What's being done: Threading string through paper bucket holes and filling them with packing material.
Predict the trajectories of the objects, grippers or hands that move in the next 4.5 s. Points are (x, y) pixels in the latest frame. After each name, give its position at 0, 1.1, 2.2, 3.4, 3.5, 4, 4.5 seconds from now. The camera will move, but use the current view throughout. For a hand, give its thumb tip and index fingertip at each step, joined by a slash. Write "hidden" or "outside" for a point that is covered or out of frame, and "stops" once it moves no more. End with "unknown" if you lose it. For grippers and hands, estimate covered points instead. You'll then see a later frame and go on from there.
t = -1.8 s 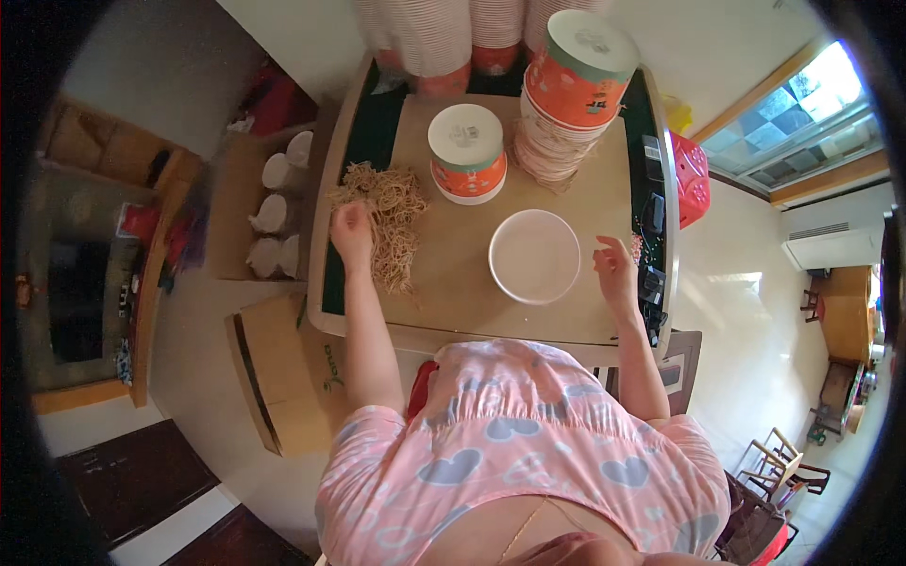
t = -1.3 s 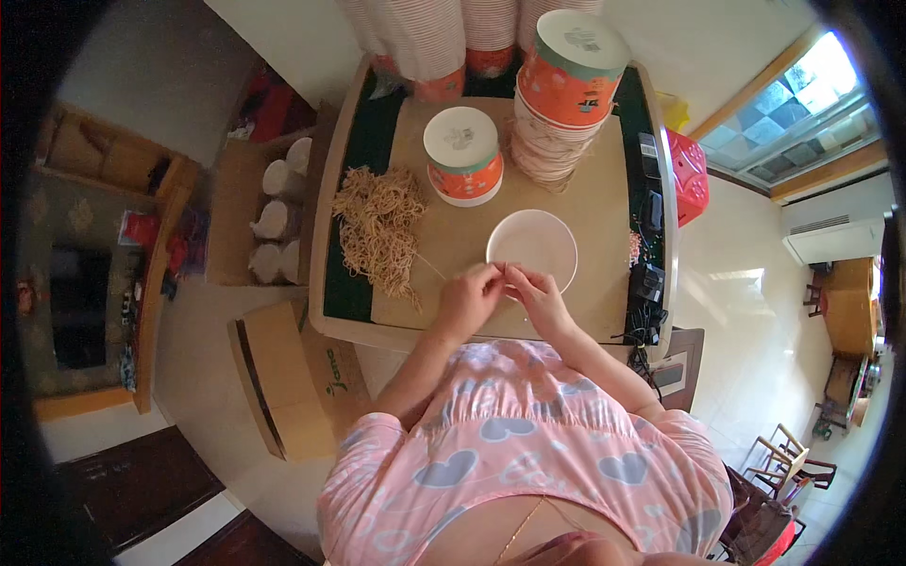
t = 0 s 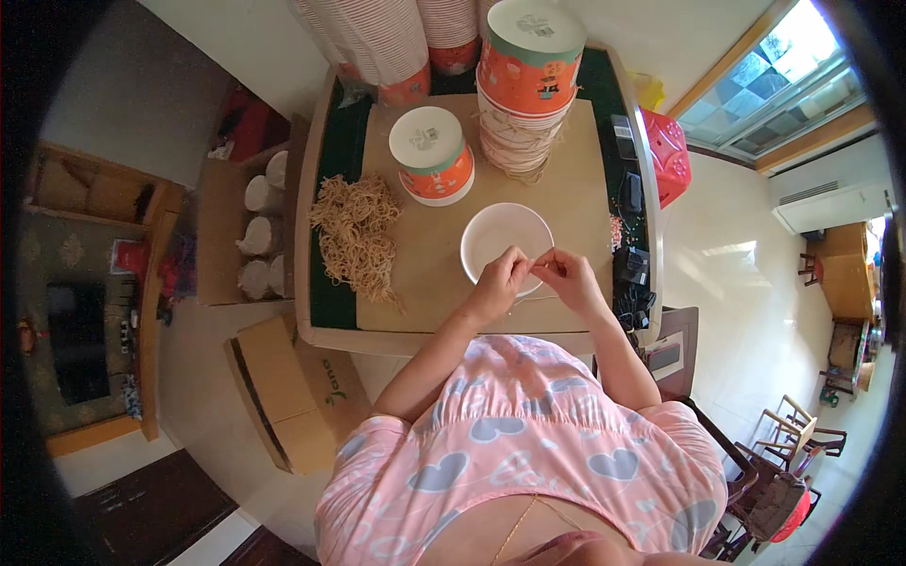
orange paper bucket with white interior: (507, 249) (450, 247) (459, 255) (475, 271) (476, 271) (476, 275) (483, 279)
piece of tan paper string: (532, 265) (492, 272) (503, 268) (498, 271) (499, 274) (508, 276) (511, 275)
left hand: (529, 263)/(523, 269) (487, 270)/(490, 257) (500, 263)/(503, 257) (492, 262)/(495, 273) (497, 263)/(499, 274) (507, 255)/(513, 265) (516, 268)/(510, 274)
right hand: (535, 269)/(538, 271) (502, 260)/(502, 258) (508, 260)/(509, 258) (510, 275)/(505, 271) (509, 275)/(505, 271) (516, 282)/(516, 276) (521, 280)/(520, 278)

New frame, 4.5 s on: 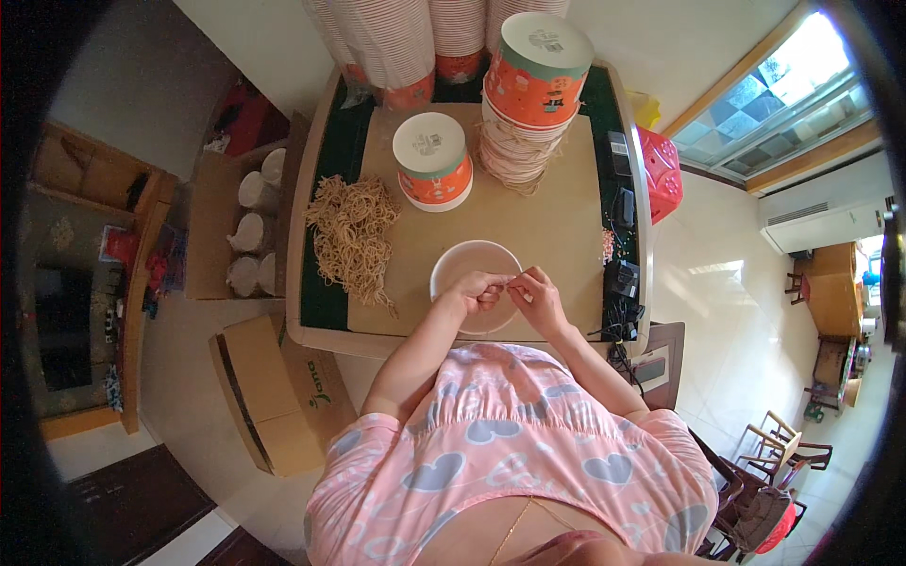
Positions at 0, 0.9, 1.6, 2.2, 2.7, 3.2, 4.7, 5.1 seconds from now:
orange paper bucket with white interior: (477, 286) (466, 282) (463, 287) (459, 290) stops
piece of tan paper string: (505, 283) (505, 268) (505, 269) (500, 273) (497, 272) (491, 275) (480, 288) (482, 285)
left hand: (509, 276)/(504, 282) (505, 269)/(504, 269) (501, 273)/(501, 272) (497, 272)/(496, 270) (491, 272)/(491, 270) (490, 281)/(487, 275) (478, 288)/(477, 291) (478, 285)/(480, 286)
right hand: (515, 288)/(515, 286) (513, 266)/(515, 265) (510, 272)/(507, 268) (506, 272)/(503, 277) (503, 271)/(500, 275) (497, 275)/(496, 273) (491, 285)/(491, 281) (493, 283)/(495, 280)

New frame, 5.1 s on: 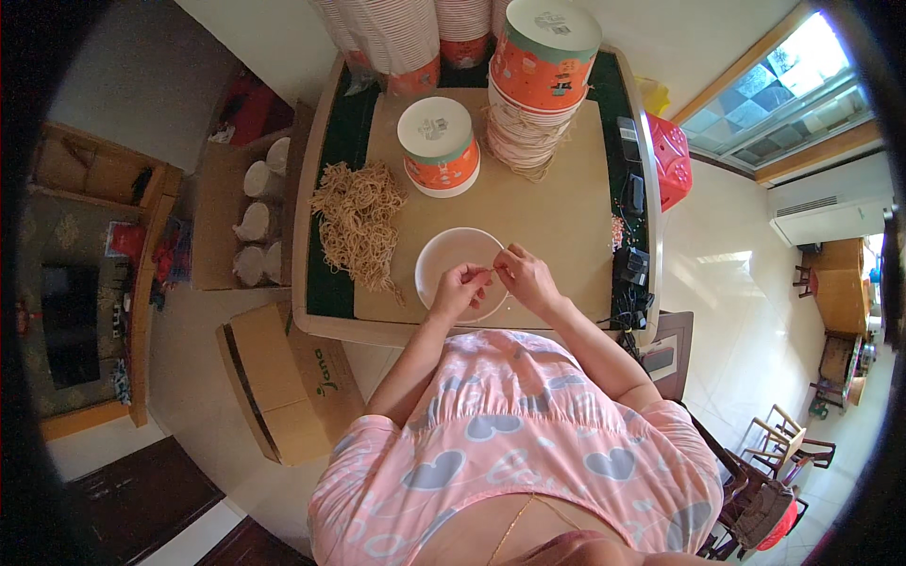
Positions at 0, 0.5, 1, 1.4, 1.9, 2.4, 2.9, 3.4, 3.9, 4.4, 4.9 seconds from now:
orange paper bucket with white interior: (462, 273) (463, 273) (461, 275) (461, 276) (459, 277) (462, 274) (496, 254) (495, 240) (490, 221) stops
piece of tan paper string: (490, 272) (490, 273) (489, 273) (490, 275) (506, 283) (518, 280) (456, 230) (450, 242) (459, 250) (461, 247) (460, 237)
left hand: (486, 272)/(488, 273) (486, 275)/(487, 280) (488, 274)/(489, 280) (490, 277)/(491, 283) (503, 284)/(501, 297) (529, 297)/(534, 306) (434, 239)/(449, 244) (438, 245)/(451, 247) (469, 281)/(475, 289) (511, 262)/(512, 268) (518, 253)/(518, 255)
right hand: (501, 269)/(503, 266) (502, 271)/(504, 270) (502, 276)/(500, 271) (500, 278)/(499, 276) (510, 275)/(510, 271) (509, 269)/(512, 256) (509, 206)/(501, 195) (483, 306)/(480, 307) (547, 251)/(544, 239) (516, 286)/(510, 248) (526, 260)/(528, 262)

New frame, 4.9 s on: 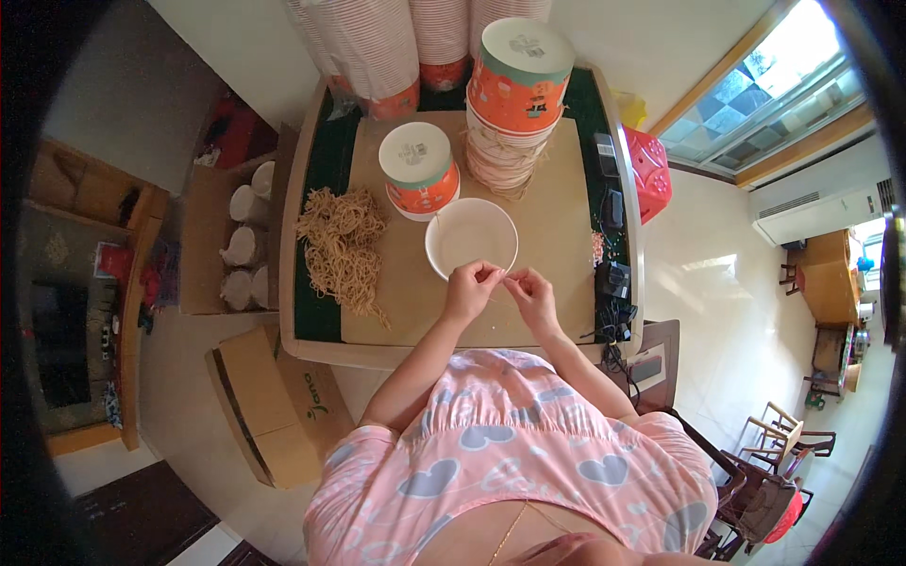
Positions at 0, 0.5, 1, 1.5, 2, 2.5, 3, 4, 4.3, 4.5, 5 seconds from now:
orange paper bucket with white interior: (471, 242) (472, 250) (461, 251) (460, 250) (468, 267) (479, 275) (478, 278) (471, 286) (473, 293) (469, 295) (481, 305)
piece of tan paper string: (442, 260) (434, 247) (428, 257) (427, 258) (441, 286) (442, 294) (468, 319) (432, 305) (435, 309) (510, 290) (512, 298)
left hand: (499, 273)/(499, 275) (477, 258)/(474, 254) (477, 271)/(482, 255) (483, 274)/(488, 257) (507, 278)/(510, 274) (512, 279)/(514, 280) (495, 285)/(492, 291) (513, 298)/(511, 307) (514, 310)/(514, 316) (509, 298)/(507, 310) (516, 288)/(514, 299)
right hand: (507, 280)/(509, 282) (508, 262)/(509, 264) (499, 269)/(499, 266) (499, 269)/(501, 266) (515, 279)/(515, 278) (506, 294)/(505, 290) (516, 289)/(514, 285) (520, 295)/(521, 292) (522, 296)/(522, 293) (518, 294)/(518, 291) (519, 302)/(519, 296)

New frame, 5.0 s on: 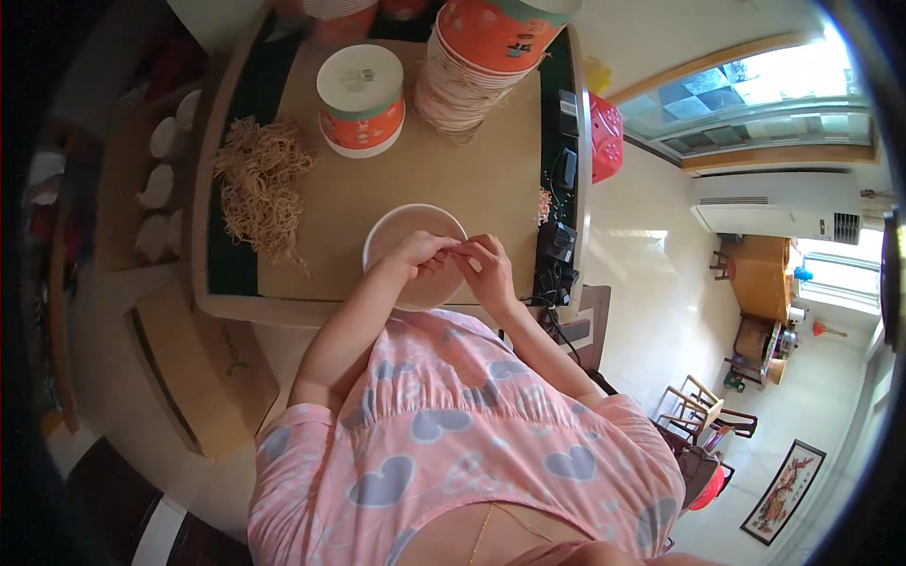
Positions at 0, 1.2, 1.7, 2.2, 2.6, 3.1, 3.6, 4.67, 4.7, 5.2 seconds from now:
piece of tan paper string: (450, 250) (455, 252) (451, 247) (459, 247) (457, 245) (455, 248) (387, 248) (386, 257) stops

